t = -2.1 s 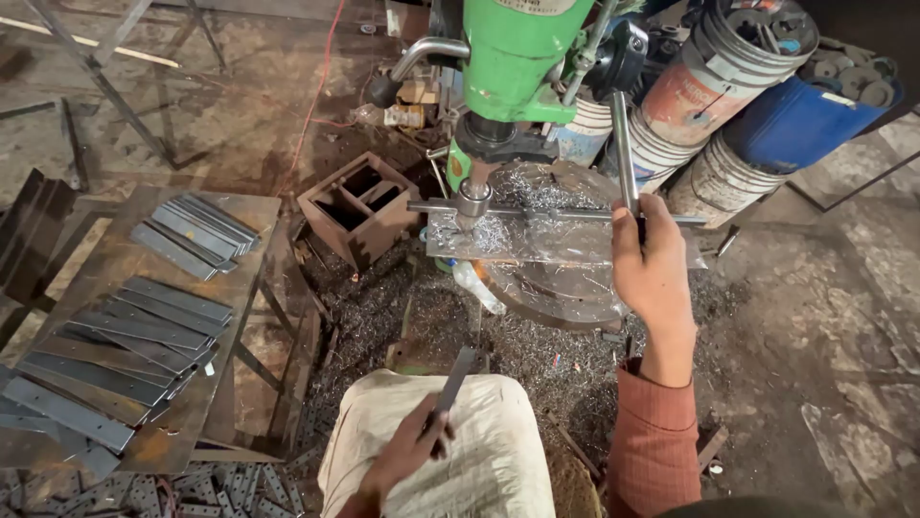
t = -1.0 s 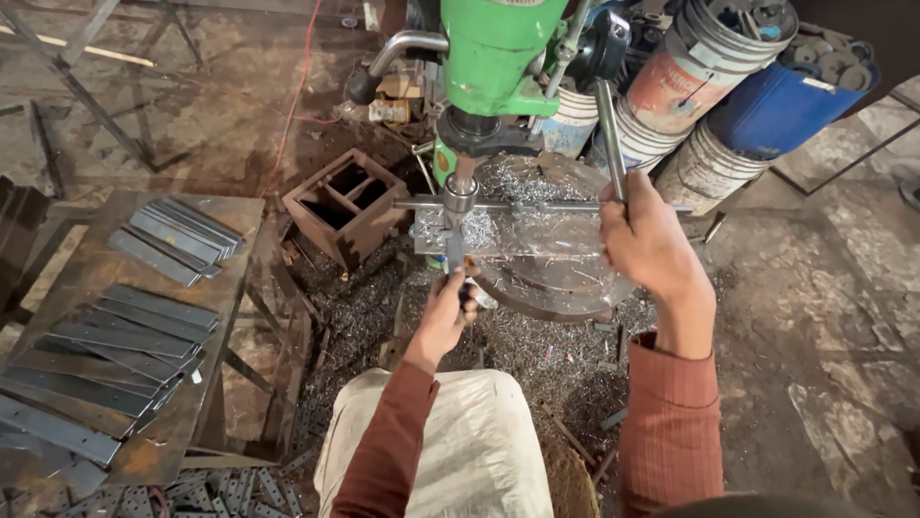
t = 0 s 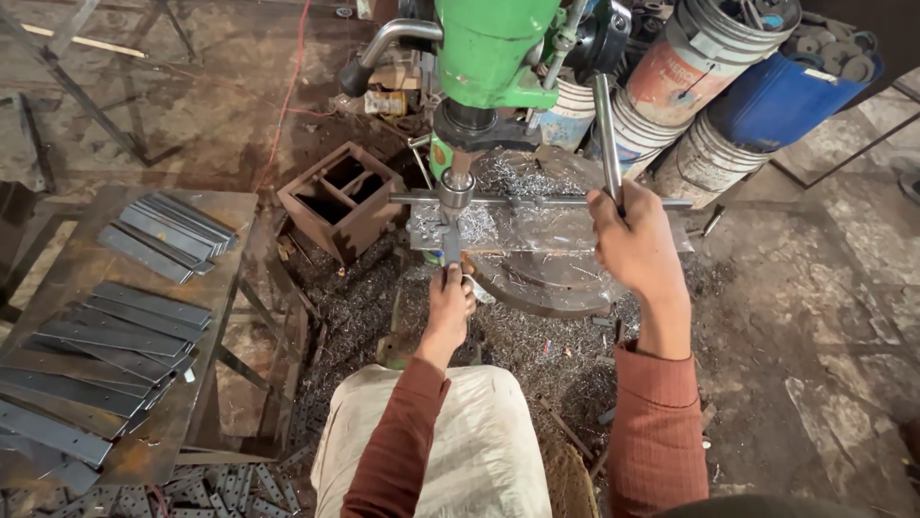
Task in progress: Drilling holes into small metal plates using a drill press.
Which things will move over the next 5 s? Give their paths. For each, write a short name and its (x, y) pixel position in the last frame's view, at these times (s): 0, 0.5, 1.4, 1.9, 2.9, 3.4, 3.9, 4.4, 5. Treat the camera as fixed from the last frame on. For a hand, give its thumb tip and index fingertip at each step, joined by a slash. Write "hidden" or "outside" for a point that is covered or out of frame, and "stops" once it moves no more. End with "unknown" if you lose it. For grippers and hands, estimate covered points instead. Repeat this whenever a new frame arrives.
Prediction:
right hand: (593, 194)/(598, 218) (580, 211)/(602, 226) (582, 221)/(597, 231) stops

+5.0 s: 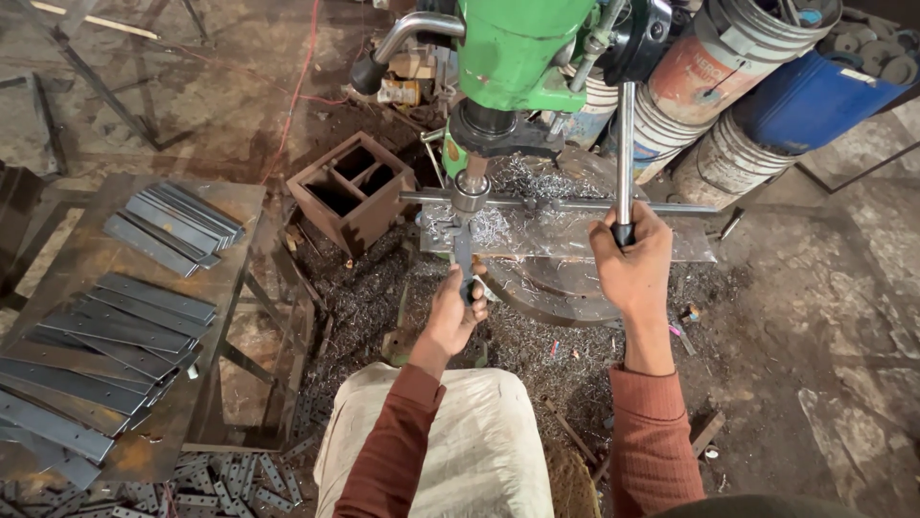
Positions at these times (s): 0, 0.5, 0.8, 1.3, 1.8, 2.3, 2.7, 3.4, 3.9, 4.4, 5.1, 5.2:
chrome drill press feed lever with black grip: (625, 163) (624, 163) (623, 164) (623, 164) (624, 164) (623, 164) (623, 165) (612, 162) (607, 158) (634, 166) (638, 155) (642, 156)
right hand: (597, 225)/(608, 232) (595, 227)/(605, 233) (595, 227)/(605, 232) (594, 227)/(604, 233) (596, 227)/(604, 230) (596, 228)/(603, 231) (594, 227)/(604, 231) (583, 214)/(591, 217) (580, 204)/(585, 214) (599, 225)/(622, 242) (605, 209)/(632, 240) (609, 208)/(631, 236)

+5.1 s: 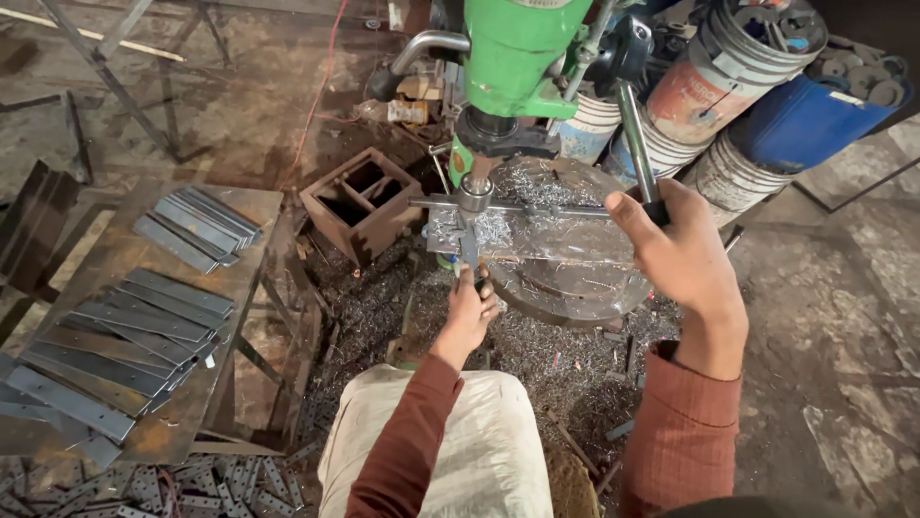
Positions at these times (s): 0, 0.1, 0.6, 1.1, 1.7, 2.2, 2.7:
flat gray metal plate: (469, 255) (470, 255) (473, 292) (449, 304) (234, 321) hidden hidden
chrome drill press feed lever with black grip: (638, 150) (641, 150) (646, 154) (641, 158) (642, 160) (627, 167) (616, 167)
left hand: (468, 265)/(485, 276) (468, 268)/(485, 279) (470, 316)/(490, 333) (449, 341)/(435, 336) (246, 354)/(234, 338) (161, 345)/(129, 353) (209, 279)/(190, 274)
right hand: (609, 197)/(634, 228) (612, 195)/(633, 223) (620, 201)/(635, 221) (612, 211)/(627, 218) (616, 220)/(630, 220) (601, 224)/(614, 223) (601, 220)/(605, 230)

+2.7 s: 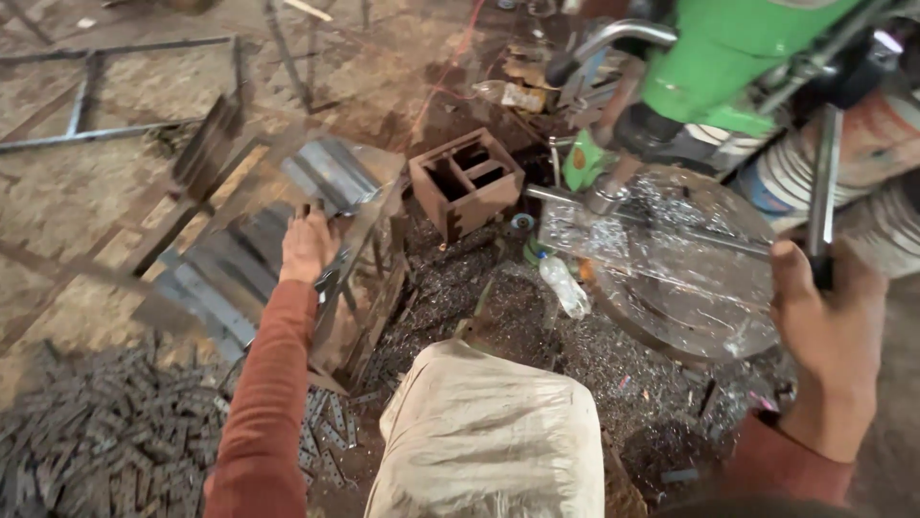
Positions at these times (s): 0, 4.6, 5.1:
flat gray metal plate: hidden (297, 185) (364, 216)
chrome drill press feed lever with black grip: (824, 190) (856, 229) (827, 205)
left hand: (333, 218)/(317, 211) (302, 187)/(284, 177) (379, 264)/(375, 253)

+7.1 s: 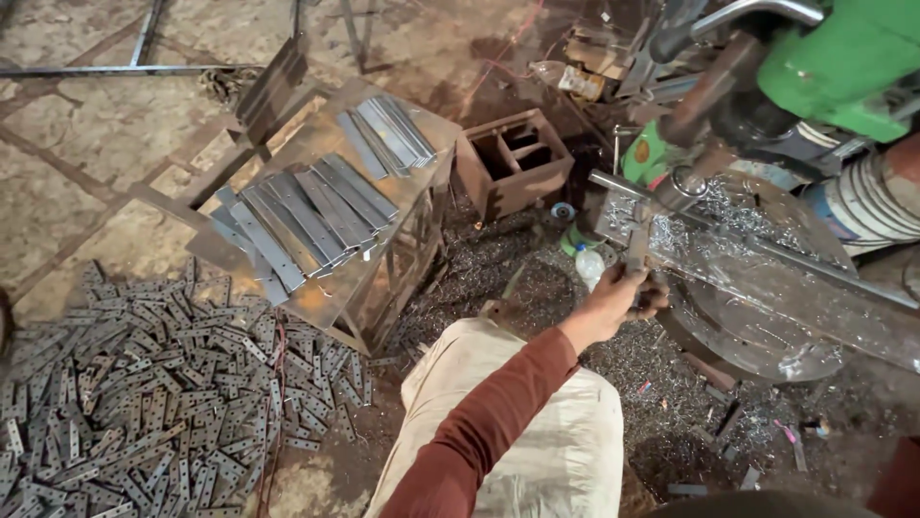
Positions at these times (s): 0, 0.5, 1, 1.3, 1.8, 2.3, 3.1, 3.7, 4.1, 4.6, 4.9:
flat gray metal plate: (638, 242) (632, 238) (614, 240) (612, 241) (607, 244) (606, 246) (602, 257) (604, 260) stops
chrome drill press feed lever with black grip: hidden hidden outside outside (909, 194) (859, 201) (823, 222) (819, 234) (817, 238) (810, 238) (809, 239)
left hand: (641, 270)/(651, 274) (635, 263)/(645, 271) (619, 261)/(625, 265) (612, 262)/(621, 267) (608, 261)/(617, 268) (607, 266)/(617, 271) (603, 275)/(613, 277) (605, 280)/(616, 282) (606, 283)/(618, 285) stops

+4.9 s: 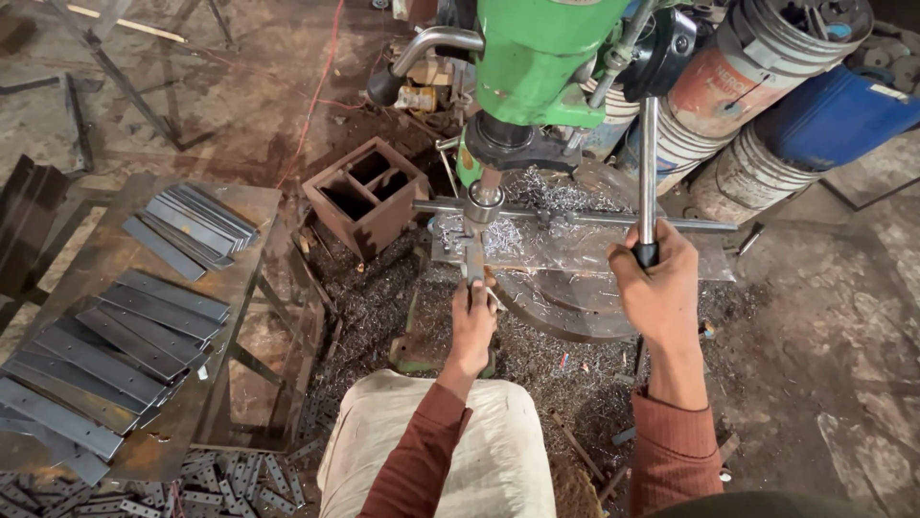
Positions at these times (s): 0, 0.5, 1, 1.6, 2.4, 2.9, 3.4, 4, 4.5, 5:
left hand: (482, 282)/(494, 283) (482, 283)/(496, 282) (482, 284)/(496, 284) (482, 284)/(497, 285) (483, 285)/(497, 286) (473, 291)/(499, 284) (472, 313)/(492, 304) (465, 287)/(494, 294) (483, 280)/(496, 284) (482, 280)/(492, 284)

